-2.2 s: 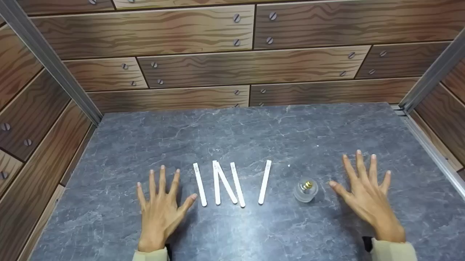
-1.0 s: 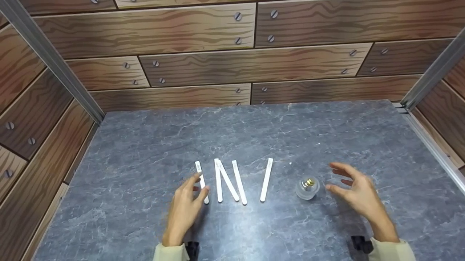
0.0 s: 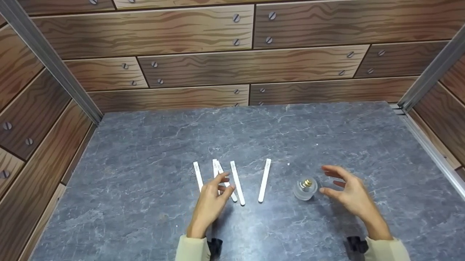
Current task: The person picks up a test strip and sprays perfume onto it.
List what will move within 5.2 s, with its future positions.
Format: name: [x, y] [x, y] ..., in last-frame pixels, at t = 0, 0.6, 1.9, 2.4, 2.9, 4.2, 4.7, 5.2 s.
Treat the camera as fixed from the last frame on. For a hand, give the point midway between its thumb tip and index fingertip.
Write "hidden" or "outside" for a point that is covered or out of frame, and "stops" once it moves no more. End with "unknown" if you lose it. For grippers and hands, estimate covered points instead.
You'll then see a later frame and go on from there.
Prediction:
left hand: [240, 181] [250, 181] [265, 186] [266, 190] stops
right hand: [324, 180] [323, 181] [320, 183] [319, 180] [315, 179] [315, 180] [315, 180] [312, 182]

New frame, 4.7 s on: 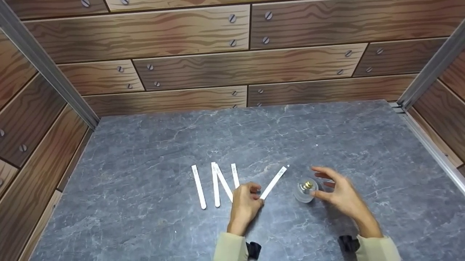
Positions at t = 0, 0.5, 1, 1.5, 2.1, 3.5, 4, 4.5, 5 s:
glass perfume bottle with gold nozzle: [306, 191] [306, 191] [306, 191] [307, 190] [311, 185] stops
white paper test strip: [273, 183] [273, 183] [277, 186] [279, 191] [275, 180] [270, 175] [271, 176] [277, 180] [279, 181]
left hand: [267, 197] [266, 194] [266, 195] [265, 200] [266, 195] [272, 194] [277, 195] [279, 200] [281, 200]
right hand: [315, 182] [313, 184] [310, 185] [307, 189] [311, 182] [309, 177] [306, 178] [310, 178] [311, 179]

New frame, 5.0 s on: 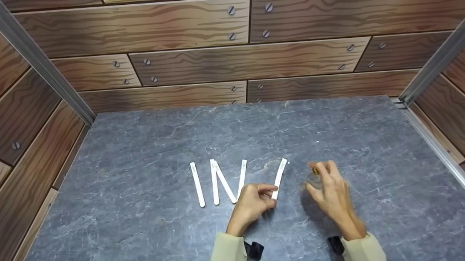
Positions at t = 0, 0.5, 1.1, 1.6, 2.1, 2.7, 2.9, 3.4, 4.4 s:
glass perfume bottle with gold nozzle: [315, 180] [316, 179] [319, 178] [320, 178] [321, 177] [328, 175] stops
white paper test strip: [279, 178] [279, 179] [279, 179] [279, 179] [278, 177] [283, 160] [285, 155] [286, 145] [284, 145]
left hand: [281, 198] [281, 198] [281, 199] [281, 198] [280, 197] [284, 177] [288, 173] [288, 158] [255, 169]
right hand: [312, 176] [314, 174] [315, 172] [316, 173] [317, 171] [322, 169] stops

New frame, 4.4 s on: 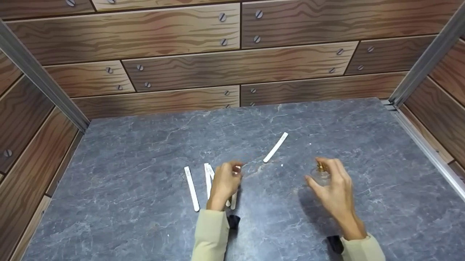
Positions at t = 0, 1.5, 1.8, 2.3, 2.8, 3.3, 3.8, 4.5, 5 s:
glass perfume bottle with gold nozzle: [321, 176] [319, 177] [318, 177] [318, 177] [318, 177] [315, 178] [308, 181] [307, 182] [311, 180]
white paper test strip: [234, 199] [234, 199] [235, 184] [244, 186] [247, 186] [248, 180] [264, 188] [267, 187] [269, 186]
left hand: [248, 172] [239, 193] [239, 193] [239, 194] [242, 197] [254, 192] [271, 199] [274, 196] [276, 197]
right hand: [315, 171] [314, 172] [313, 171] [312, 172] [311, 172] [309, 173] [302, 177] [303, 178] [307, 176]

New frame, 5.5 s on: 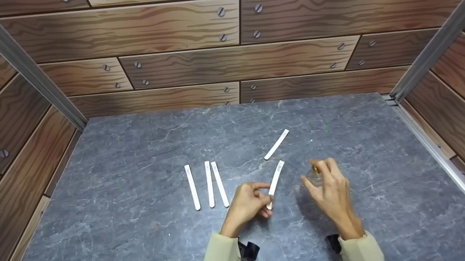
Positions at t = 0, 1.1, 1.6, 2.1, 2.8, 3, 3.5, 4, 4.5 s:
glass perfume bottle with gold nozzle: [315, 178] [324, 175] [326, 175] stops
white paper test strip: [274, 184] [267, 160] [268, 147] stops
left hand: [278, 194] [271, 174] [267, 164] [265, 159] [266, 155] [266, 156] [256, 165] [244, 166] [235, 173]
right hand: [310, 173] [319, 169] stops

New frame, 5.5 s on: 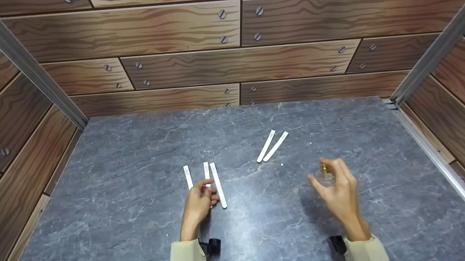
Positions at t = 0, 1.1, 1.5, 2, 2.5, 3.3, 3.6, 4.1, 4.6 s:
glass perfume bottle with gold nozzle: [325, 178] [321, 178] [322, 178] [322, 178] [321, 178] [318, 179] [316, 180] [313, 180] [311, 181]
white paper test strip: [219, 186] [216, 184] [220, 179] [226, 179] [234, 181] [238, 179] [243, 179] [251, 181] [257, 181]
left hand: [219, 187] [227, 193] [227, 194] [225, 195] [229, 197] [241, 195] [251, 195] [260, 196] [265, 196]
right hand: [319, 171] [315, 172] [315, 172] [315, 172] [314, 172] [312, 173] [310, 174] [307, 175] [305, 176]

